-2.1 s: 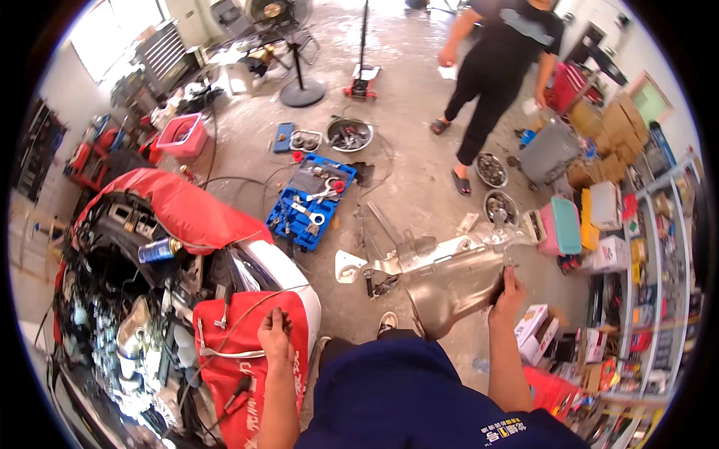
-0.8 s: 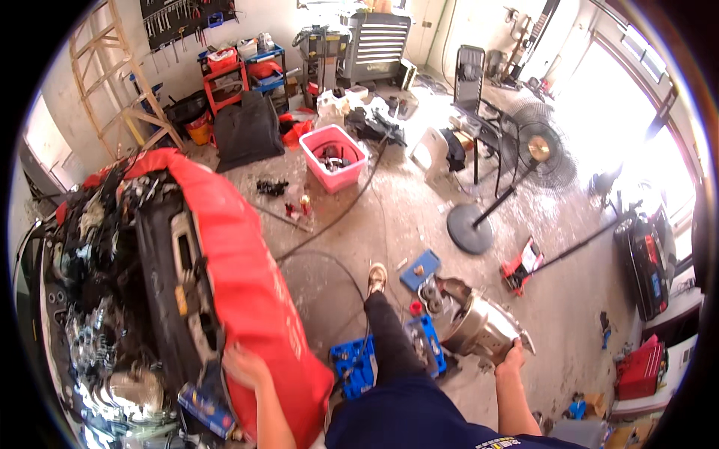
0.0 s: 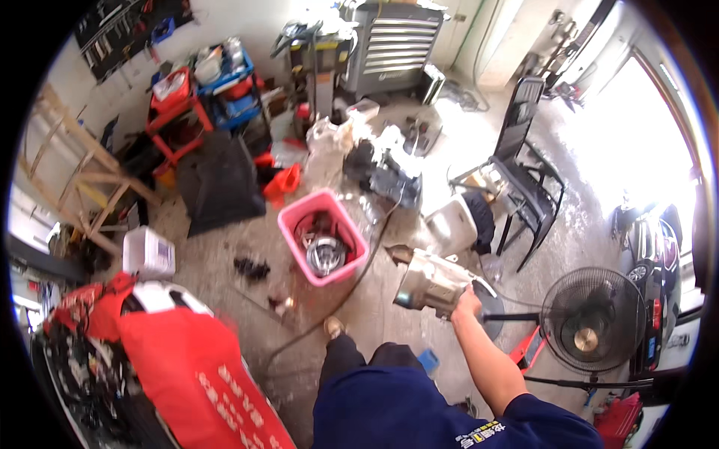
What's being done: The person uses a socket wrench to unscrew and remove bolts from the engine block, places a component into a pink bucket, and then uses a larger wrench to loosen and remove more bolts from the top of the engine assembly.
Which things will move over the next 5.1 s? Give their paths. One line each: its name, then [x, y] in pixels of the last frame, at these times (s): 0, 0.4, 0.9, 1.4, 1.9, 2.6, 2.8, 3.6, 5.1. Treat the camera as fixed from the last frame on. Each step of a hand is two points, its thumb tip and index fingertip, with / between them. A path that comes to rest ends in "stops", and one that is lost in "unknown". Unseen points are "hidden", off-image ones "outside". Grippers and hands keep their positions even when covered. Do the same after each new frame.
silver metal heat shield: [433, 282] [421, 173] [381, 158] [363, 159] [363, 159] [363, 159] hidden hidden hidden
left hand: [267, 420]/[272, 422] [263, 346]/[254, 346] [323, 315]/[315, 327] [386, 410]/[389, 415] outside [197, 408]/[191, 409] [209, 418]/[200, 414] outside [398, 400]/[402, 399]
right hand: [469, 284]/[462, 291] [447, 183]/[442, 198] [394, 175]/[393, 179] [387, 219]/[386, 220] [255, 305]/[251, 303] [194, 405]/[199, 406] [207, 416]/[213, 415] outside outside

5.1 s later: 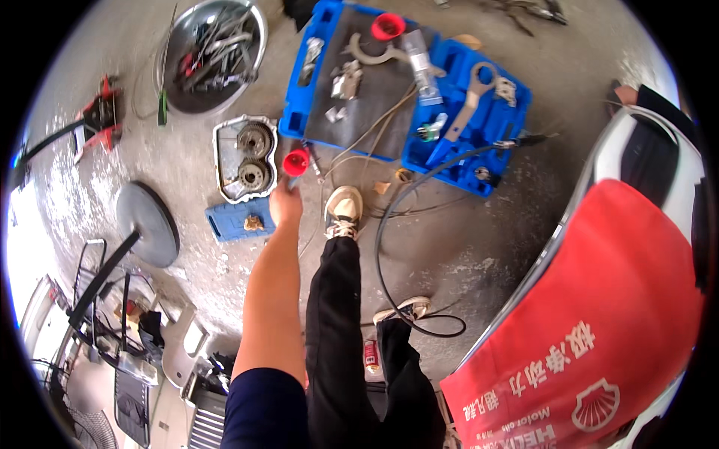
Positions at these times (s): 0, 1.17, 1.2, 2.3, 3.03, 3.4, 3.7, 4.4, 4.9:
chrome ratchet wrench: hidden hidden hidden hidden hidden hidden outside [614, 420] [617, 418]
chrome extension bar with socket: hidden hidden hidden hidden hidden hidden [625, 427] [610, 407] [612, 405]
left hand: [294, 190]/[285, 179] [616, 403]/[623, 390] [618, 401]/[624, 388] [694, 231]/[695, 217] unknown
right hand: [625, 416]/[644, 409] [527, 446]/[534, 444] [526, 445]/[533, 443] [543, 444]/[546, 441] outside/[582, 447] outside/[605, 446] outside/[596, 441] [618, 422]/[610, 418] [617, 420]/[609, 416]

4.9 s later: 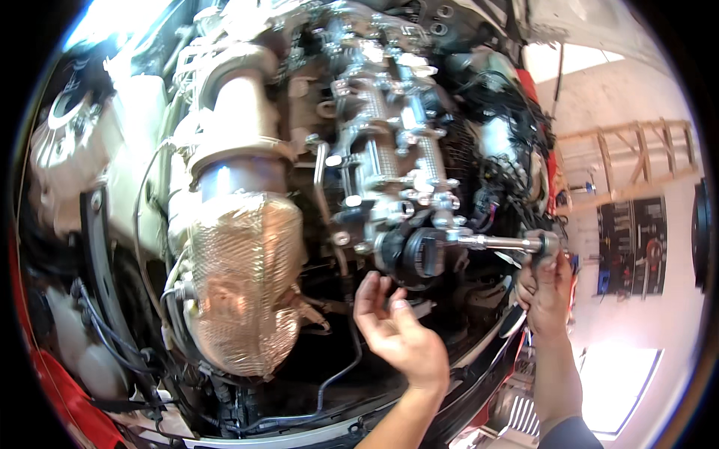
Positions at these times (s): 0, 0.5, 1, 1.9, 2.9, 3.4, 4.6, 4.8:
chrome ratchet wrench: [541, 256] [573, 219] [533, 196] [534, 226] [501, 220] [504, 205] [538, 223] [523, 232]
chrome extension bar with socket: [491, 242] [524, 219] hidden hidden [457, 220] [464, 224] [474, 193] [495, 224]
left hand: [399, 299]/[372, 277] [363, 291]/[340, 267] [351, 301]/[326, 272] [443, 215]/[441, 204] [471, 291]/[432, 268] [445, 323]/[397, 300] [438, 207]/[437, 186] [435, 199]/[435, 185]
right hand: [552, 259]/[530, 235] [503, 231]/[500, 203] [476, 217]/[467, 202] [502, 236]/[514, 227] [462, 240]/[475, 215] [477, 222]/[487, 223] [454, 186]/[447, 166] [458, 177]/[453, 198]

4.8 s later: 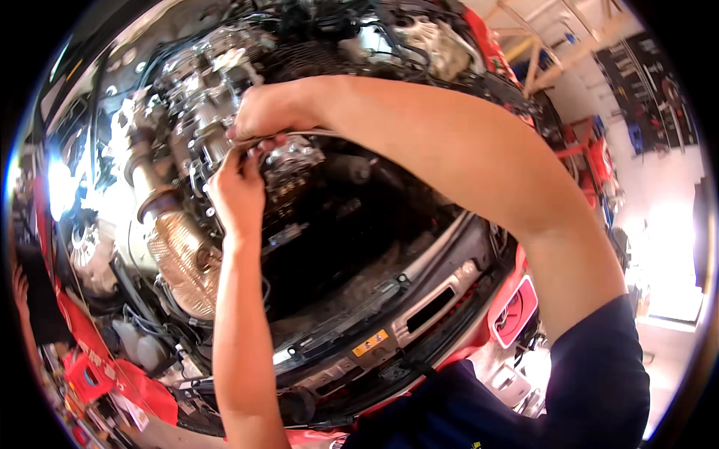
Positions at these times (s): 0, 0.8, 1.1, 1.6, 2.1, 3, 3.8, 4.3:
chrome ratchet wrench: [294, 135] [508, 253] [483, 227] [486, 231] [493, 275] stops
chrome extension bar with socket: [249, 153] [234, 152] [227, 155] [228, 158] [234, 154] [246, 147] stops
left hand: [245, 154]/[243, 145] [247, 156]/[244, 155] [247, 154]/[232, 164] [251, 159]/[242, 165] [262, 164]/[252, 159] [262, 164]/[254, 162] [267, 170]/[255, 163] [267, 170]/[257, 166]
right hand: [225, 139]/[238, 151] [502, 208]/[499, 199] [477, 237]/[480, 220] [482, 235]/[491, 214] [230, 173]/[239, 166] [249, 157]/[242, 139] [265, 159]/[248, 147] [260, 160]/[248, 144]

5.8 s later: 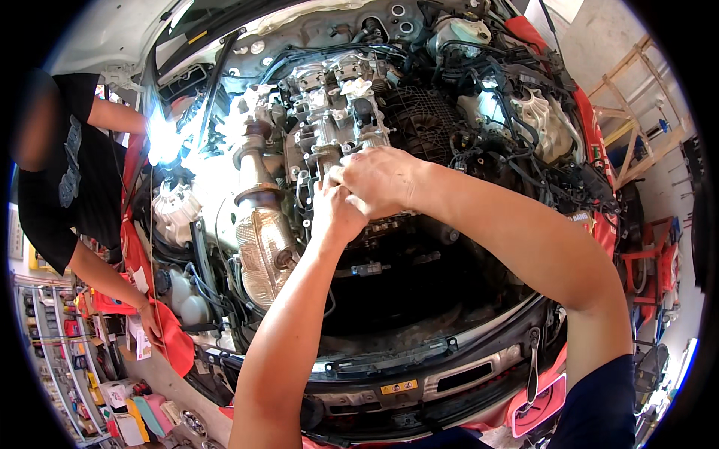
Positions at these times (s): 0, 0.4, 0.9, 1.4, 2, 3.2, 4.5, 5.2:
chrome extension bar with socket: hidden [365, 178] [484, 318] [470, 317] [473, 315] hidden hidden hidden
left hand: [370, 204]/[355, 179] [366, 197]/[355, 190] [360, 200]/[356, 193] [354, 200]/[351, 193] [350, 199]/[348, 191] [352, 222]/[355, 192] [350, 261]/[324, 197] [362, 254]/[321, 220]
right hand: [366, 196]/[349, 182] [379, 179]/[369, 168] [501, 311]/[493, 308] [486, 315]/[478, 313] [498, 308]/[482, 309] [347, 240]/[355, 263] [355, 249]/[362, 266] [365, 248]/[370, 264]

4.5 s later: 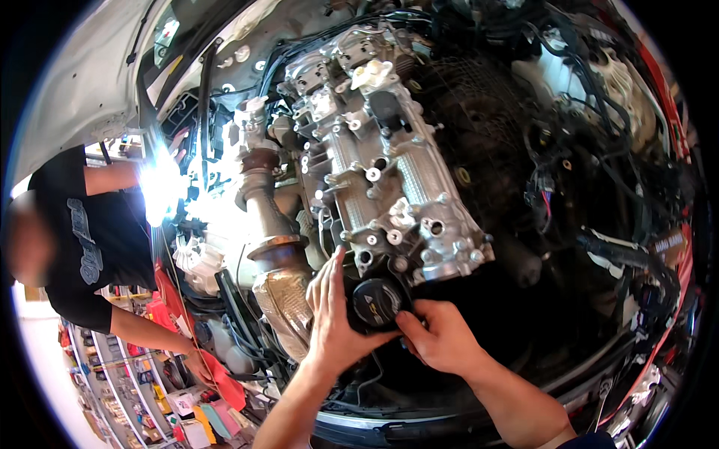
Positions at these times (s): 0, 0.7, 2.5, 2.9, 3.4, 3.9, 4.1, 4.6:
black oil filler neck with cap: [379, 301] [379, 301] hidden hidden hidden hidden hidden [573, 426]
left hand: [395, 327]/[350, 253] [406, 332]/[352, 279] unknown

